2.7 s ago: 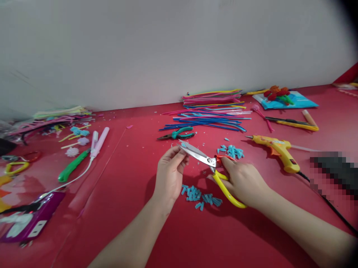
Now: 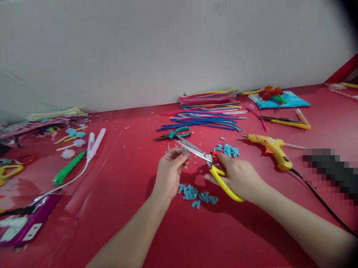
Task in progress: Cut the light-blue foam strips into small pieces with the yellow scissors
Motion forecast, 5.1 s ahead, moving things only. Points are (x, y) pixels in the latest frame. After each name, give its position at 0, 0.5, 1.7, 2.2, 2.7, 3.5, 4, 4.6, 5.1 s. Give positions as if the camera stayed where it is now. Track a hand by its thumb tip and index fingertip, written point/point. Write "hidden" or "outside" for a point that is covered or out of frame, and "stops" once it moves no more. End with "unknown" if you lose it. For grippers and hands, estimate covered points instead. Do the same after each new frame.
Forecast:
yellow-handled scissors: (209, 161) (208, 162) (208, 162) (215, 159) (218, 159) (208, 162) (209, 162) (210, 162) (213, 160)
small light-blue strip: (185, 150) (179, 146) (178, 146) (197, 155) (210, 170) (181, 147) (180, 146) (179, 145) (194, 153)
left hand: (168, 154)/(166, 153) (163, 153)/(163, 150) (163, 152)/(163, 149) (177, 159)/(178, 157) (193, 173)/(192, 172) (163, 153)/(163, 150) (163, 153)/(162, 151) (163, 152)/(162, 150) (175, 158)/(175, 156)
right hand: (192, 174)/(202, 168) (191, 173)/(200, 169) (192, 173)/(203, 171) (192, 166)/(199, 168) (193, 169)/(198, 170) (193, 173)/(202, 170) (194, 173)/(203, 170) (194, 172)/(204, 171) (193, 167)/(202, 169)

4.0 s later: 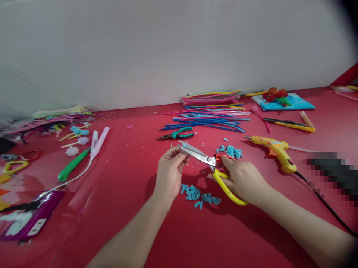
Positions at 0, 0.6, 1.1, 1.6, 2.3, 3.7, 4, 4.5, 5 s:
yellow-handled scissors: (213, 163) (213, 163) (217, 161) (226, 159) (212, 163) (213, 162) (216, 164) (230, 154) (227, 159)
small light-blue strip: (184, 146) (182, 146) (198, 153) (215, 172) (185, 146) (184, 146) (189, 149) (217, 173) (214, 171)
left hand: (166, 153)/(166, 150) (167, 152)/(166, 150) (179, 158)/(179, 156) (195, 171)/(194, 171) (168, 153)/(168, 151) (168, 152)/(168, 148) (172, 153)/(172, 152) (196, 173)/(198, 176) (193, 168)/(197, 169)

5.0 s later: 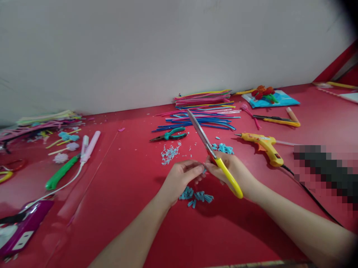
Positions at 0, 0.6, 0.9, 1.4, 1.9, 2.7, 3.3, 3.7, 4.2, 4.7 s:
yellow-handled scissors: (215, 156) (219, 148) (214, 155) (220, 148) (216, 153) (220, 149) (216, 152) (214, 154) (211, 160) (217, 154)
small light-blue strip: (204, 169) (207, 164) (203, 166) (207, 162) (203, 165) hidden hidden hidden hidden hidden
small light-blue strip: hidden hidden hidden hidden hidden hidden hidden (202, 173) (205, 172) (210, 165)
left hand: (183, 167)/(187, 168) (177, 161)/(179, 171) (184, 168)/(185, 169) (167, 156)/(168, 168) (179, 162)/(180, 172) (161, 155)/(161, 153) (193, 198)/(196, 195) (180, 172)/(184, 171) (183, 172)/(182, 168) (180, 170)/(173, 148)
right hand: (187, 167)/(191, 169) (190, 159)/(196, 163) (186, 164)/(190, 168) (190, 157)/(196, 162) (188, 161)/(192, 164) (201, 156)/(203, 161) (197, 158)/(198, 159) (196, 161)/(198, 164) (191, 172)/(192, 173) (194, 162)/(195, 163)

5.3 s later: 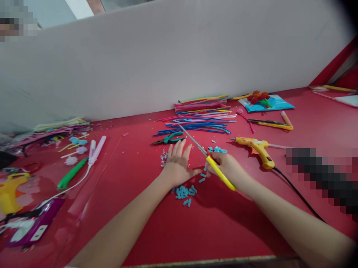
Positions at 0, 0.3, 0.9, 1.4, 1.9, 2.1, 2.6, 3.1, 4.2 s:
yellow-handled scissors: (208, 157) (209, 154) (201, 161) (199, 163) (197, 165) (197, 164) (198, 164) (198, 164) (204, 160)
small light-blue strip: (205, 168) (206, 167) (195, 168) (170, 151) (169, 149) (169, 149) (169, 149) (167, 149) (196, 170)
left hand: (179, 170)/(171, 145) (158, 149)/(159, 136) (176, 169)/(178, 170) (156, 156)/(156, 154) (155, 156)/(155, 155) (155, 156)/(155, 155) (154, 156)/(154, 154) (154, 155)/(154, 154) (180, 176)/(181, 176)
right hand: (190, 166)/(191, 170) (190, 164)/(190, 167) (180, 168)/(188, 169) (183, 173)/(192, 169) (182, 174)/(192, 171) (183, 173)/(192, 170) (183, 174)/(193, 171) (184, 173)/(194, 171) (182, 170)/(187, 171)

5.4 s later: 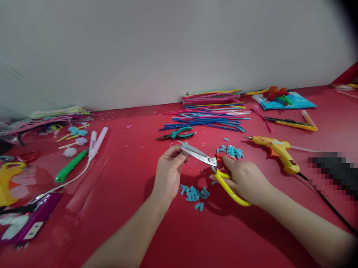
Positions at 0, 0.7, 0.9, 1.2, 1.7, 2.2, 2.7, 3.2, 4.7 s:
yellow-handled scissors: (214, 164) (215, 164) (215, 164) (215, 163) (231, 156) (223, 163) (213, 164) (213, 164) (228, 155)
small light-blue strip: (185, 146) (183, 145) (182, 145) (185, 147) (217, 173) (209, 165) (184, 147) (184, 146) (206, 161)
left hand: (167, 153)/(167, 151) (168, 153)/(166, 150) (168, 153)/(167, 149) (170, 153)/(169, 149) (196, 174)/(197, 175) (189, 168)/(188, 167) (166, 153)/(167, 152) (166, 153)/(166, 152) (187, 164)/(189, 164)
right hand: (198, 174)/(206, 171) (198, 174)/(207, 171) (198, 174)/(207, 172) (199, 172)/(208, 172) (198, 167)/(200, 168) (197, 171)/(204, 171) (196, 176)/(204, 171) (196, 174)/(205, 171) (197, 163)/(197, 165)

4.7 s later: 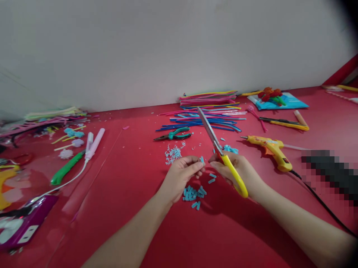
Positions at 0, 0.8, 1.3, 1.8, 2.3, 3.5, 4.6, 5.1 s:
yellow-handled scissors: (222, 154) (213, 162) (209, 163) (210, 163) (211, 163) (219, 161) (219, 157) (224, 149)
small light-blue strip: (202, 160) (186, 150) (181, 147) (180, 146) (179, 146) (209, 172) (209, 170) hidden
left hand: (183, 163)/(185, 163) (169, 155)/(167, 153) (164, 153)/(164, 152) (163, 153)/(163, 151) (163, 153)/(164, 149) (187, 173)/(191, 175) (188, 170)/(189, 172) (187, 171)/(193, 170)
right hand: (193, 162)/(193, 164) (193, 170)/(202, 167) (194, 173)/(203, 169) (194, 173)/(204, 170) (194, 172)/(205, 170) (195, 169)/(197, 170) (195, 165)/(199, 167) (209, 155)/(213, 158)

